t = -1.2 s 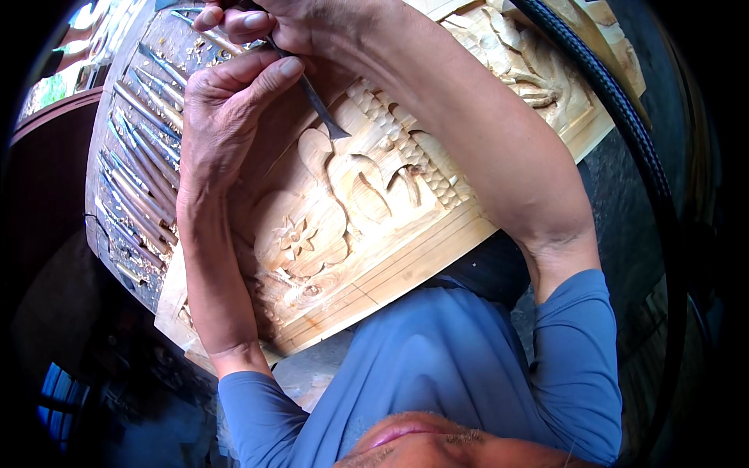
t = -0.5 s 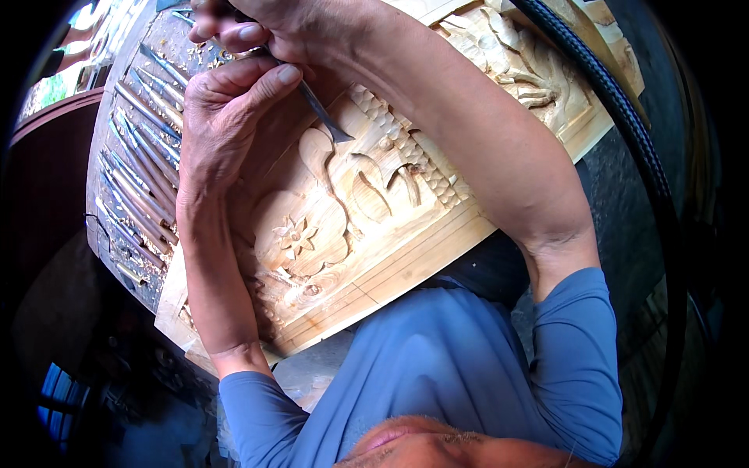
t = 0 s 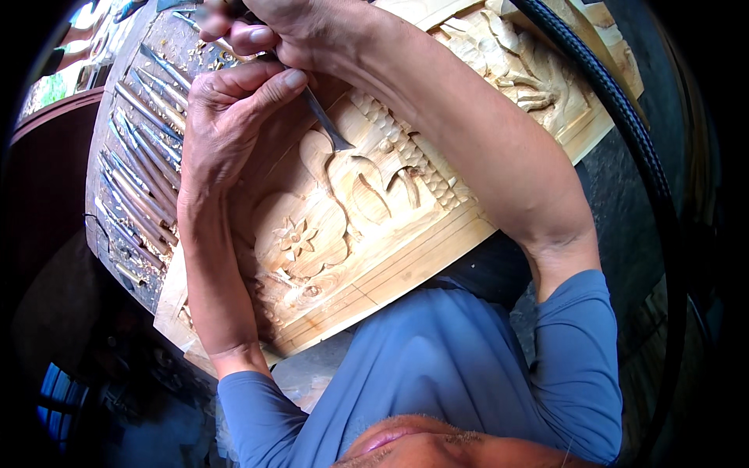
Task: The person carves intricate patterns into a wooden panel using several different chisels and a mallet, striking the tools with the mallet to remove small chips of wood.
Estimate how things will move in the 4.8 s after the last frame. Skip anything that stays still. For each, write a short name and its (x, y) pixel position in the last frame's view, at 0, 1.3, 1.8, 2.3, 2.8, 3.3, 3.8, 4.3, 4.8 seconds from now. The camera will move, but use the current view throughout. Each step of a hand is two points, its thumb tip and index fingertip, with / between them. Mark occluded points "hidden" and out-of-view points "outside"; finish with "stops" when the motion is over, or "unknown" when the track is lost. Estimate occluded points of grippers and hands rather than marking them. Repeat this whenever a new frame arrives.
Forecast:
dark metal chisel with flared blade: (300, 81) (293, 69) (294, 68) (295, 81) (294, 80) (271, 75) (444, 263) (438, 251) (429, 242)
left hand: (295, 82)/(307, 81) (292, 73)/(308, 72) (291, 74)/(307, 69) (293, 87)/(307, 83) (293, 86)/(304, 85) (267, 73)/(295, 70) (407, 258)/(402, 238) (431, 280)/(403, 219) (425, 271)/(391, 199)
right hand: (207, 11)/outside (201, 18)/outside (201, 25)/outside (197, 30)/outside (194, 38)/(196, 2) (209, 44)/outside (469, 277)/(475, 260) (458, 269)/(441, 249) (447, 263)/(428, 235)

